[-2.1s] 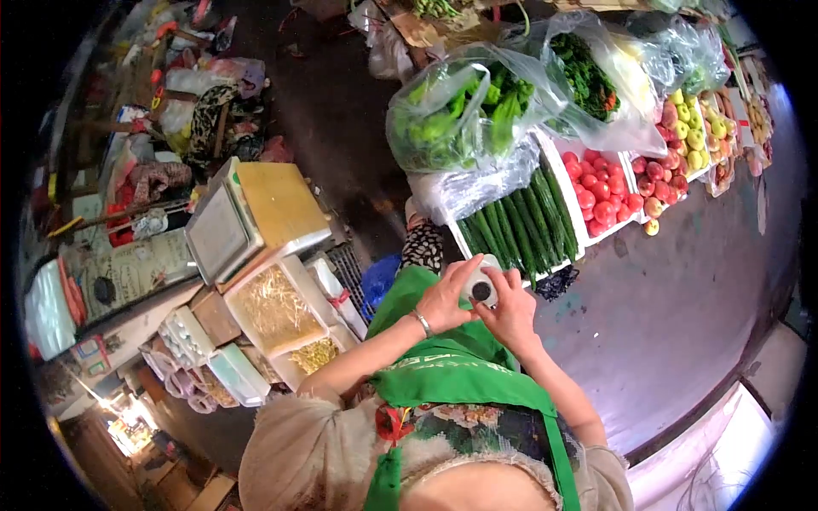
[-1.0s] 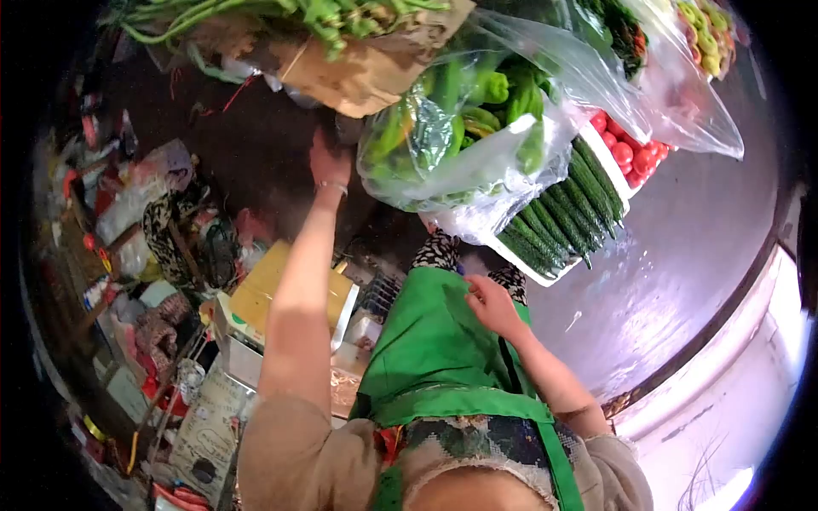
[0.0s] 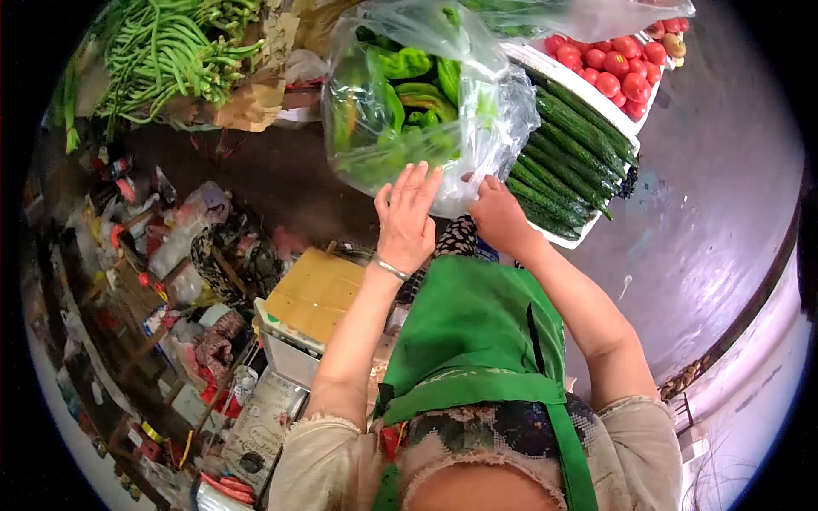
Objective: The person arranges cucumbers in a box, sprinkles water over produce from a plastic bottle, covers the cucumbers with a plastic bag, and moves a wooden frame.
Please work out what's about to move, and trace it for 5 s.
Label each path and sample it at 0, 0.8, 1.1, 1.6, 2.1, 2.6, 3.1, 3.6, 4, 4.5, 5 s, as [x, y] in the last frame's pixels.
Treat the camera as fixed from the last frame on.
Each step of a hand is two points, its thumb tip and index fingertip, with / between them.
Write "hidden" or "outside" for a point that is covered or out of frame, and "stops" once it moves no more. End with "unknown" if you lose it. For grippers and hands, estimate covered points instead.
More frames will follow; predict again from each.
large clear plastic bag: [501, 134] [501, 134] [501, 134] [506, 121] [530, 143] [554, 178] [586, 191] [604, 182] [570, 169] [548, 173] [585, 191]
left hand: [417, 215]/[435, 171] [427, 214]/[437, 192] [528, 218]/[547, 195] [524, 134]/[509, 100] [534, 148]/[529, 134] [587, 172]/[602, 159] [570, 125]/[584, 114] [592, 61]/[592, 54] [527, 183]/[497, 156] [470, 223]/[470, 213] [488, 216]/[493, 208]
right hand: [477, 214]/[471, 210] [506, 230]/[496, 206] [538, 235]/[533, 216] [547, 268]/[544, 255] [529, 233]/[553, 193] [611, 252]/[606, 242] [649, 247]/[647, 238] [670, 223]/[666, 218] [628, 218]/[652, 216] [614, 215]/[630, 215] [655, 247]/[656, 239]

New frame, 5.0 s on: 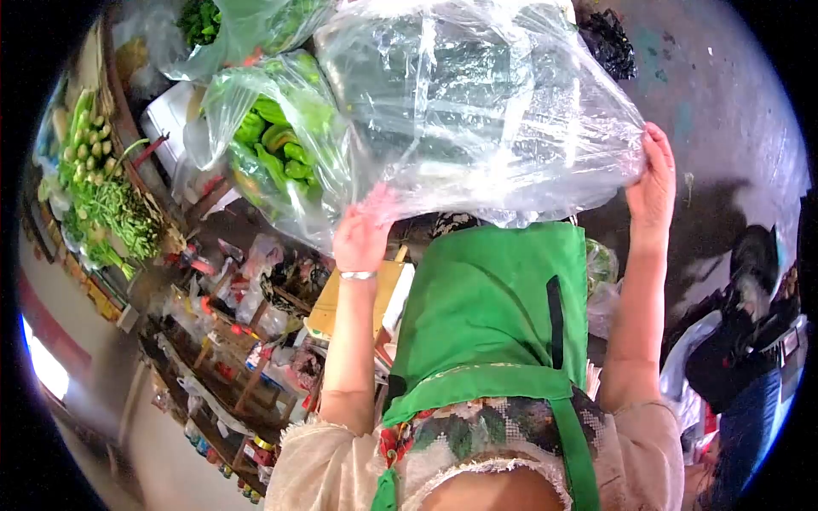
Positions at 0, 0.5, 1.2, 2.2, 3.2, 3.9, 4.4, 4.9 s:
large clear plastic bag: [473, 115] [460, 129] [365, 202] [447, 191] [487, 96] [500, 70] [506, 62] [505, 61]
green cucumber: [479, 12] [479, 12] [479, 12] [479, 12] [479, 12] outside [502, 2] outside
left hand: [359, 213]/[366, 200] [387, 237]/[367, 208] [361, 280]/[373, 266] [409, 168]/[409, 156] [417, 13]/[416, 8] outside outside [464, 9]/outside
right hand: [645, 139]/[642, 125] [586, 234]/[573, 224] [427, 167]/[435, 150] [500, 204]/[502, 184] [596, 74]/[599, 77] [606, 57]/[601, 55] [606, 58]/[601, 43] [599, 25]/[592, 20]

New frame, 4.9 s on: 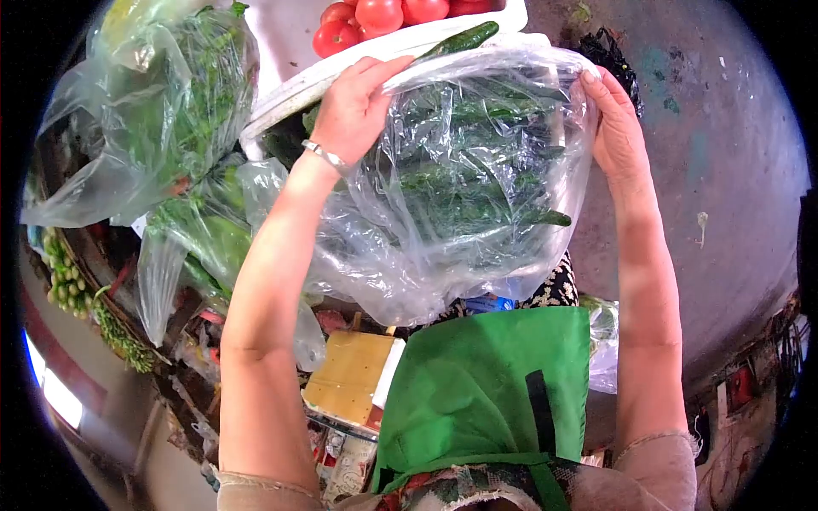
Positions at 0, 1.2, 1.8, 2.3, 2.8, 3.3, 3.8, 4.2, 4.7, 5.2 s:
large clear plastic bag: [441, 179] [424, 176] [422, 187] [431, 185] [424, 191] [428, 182] [422, 190] [418, 200] [421, 212] [421, 212]
left hand: [382, 92]/[410, 60] [337, 72]/[332, 75] [296, 78]/[293, 71] [321, 176]/[301, 131] [294, 245]/[313, 219] [387, 291]/[391, 259] [377, 289]/[391, 256] [369, 334]/[366, 306] [430, 444]/[410, 418] [363, 460]/[367, 452]
right hand: [591, 78]/[580, 68] [558, 43]/[551, 47] [531, 55]/[516, 62] [573, 105]/[557, 105] [602, 175]/[585, 157] [587, 199]/[582, 195] [545, 252]/[549, 230] [604, 300]/[607, 277] [554, 447]/[572, 403] [504, 445]/[511, 404]

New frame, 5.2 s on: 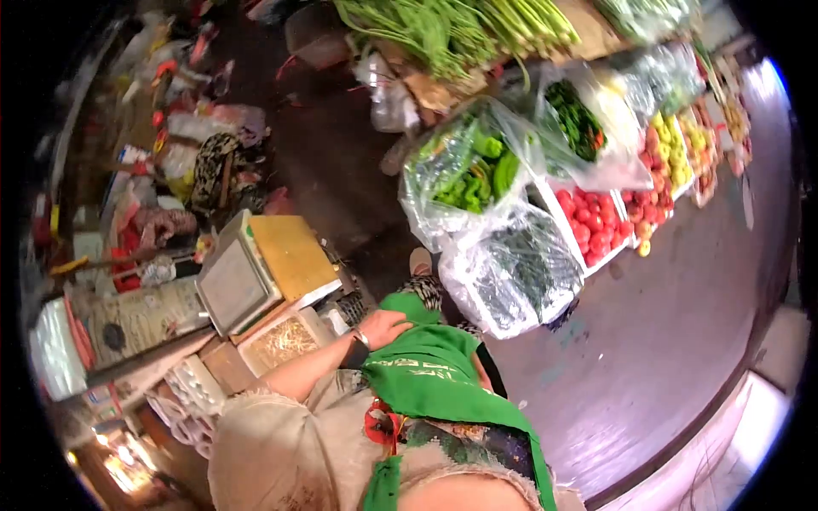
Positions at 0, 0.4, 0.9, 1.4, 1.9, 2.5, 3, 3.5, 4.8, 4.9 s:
left hand: [406, 328]/[401, 325] [357, 374]/[359, 373] [318, 360]/[320, 356] [308, 343]/[309, 336] [249, 244]/[250, 243] [210, 237]/[222, 233] [180, 174]/[188, 176] [200, 126]/[206, 118] [178, 60]/[182, 66] [182, 56]/[185, 62]
right hand: [492, 374]/[501, 358] [507, 344]/[513, 324] [497, 314]/[498, 298] [400, 203]/[396, 191] [369, 114]/[370, 113] [286, 84]/[291, 83] [293, 104]/[299, 104] [277, 56]/[285, 62] [217, 13]/[223, 14] [223, 11]/[228, 12]

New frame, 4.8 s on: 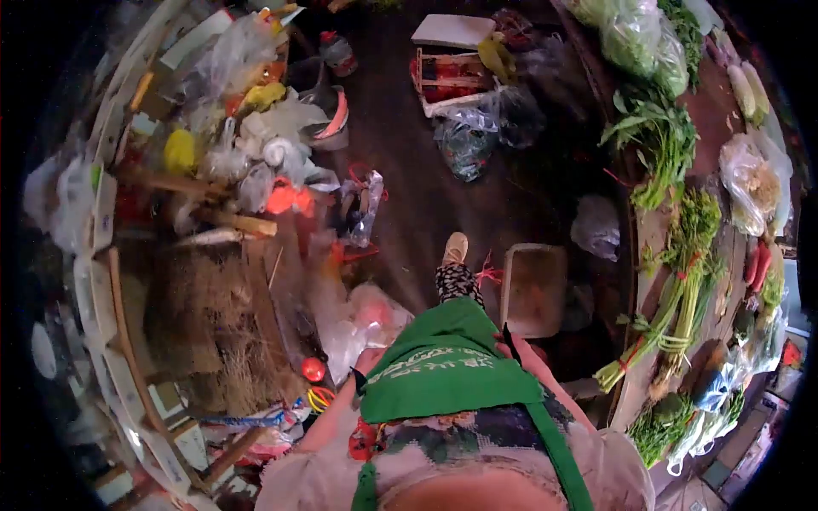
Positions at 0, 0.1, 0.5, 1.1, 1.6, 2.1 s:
left hand: [386, 349]/[390, 354] [387, 330]/[388, 336] [389, 233]/[378, 222] [390, 108]/[386, 107] [403, 139]/[396, 138] [395, 129]/[390, 127]
right hand: [499, 347]/[500, 335] [499, 323]/[499, 311] [508, 254]/[506, 254] [462, 116]/[464, 118] [416, 74]/[427, 72] [420, 77]/[428, 77]

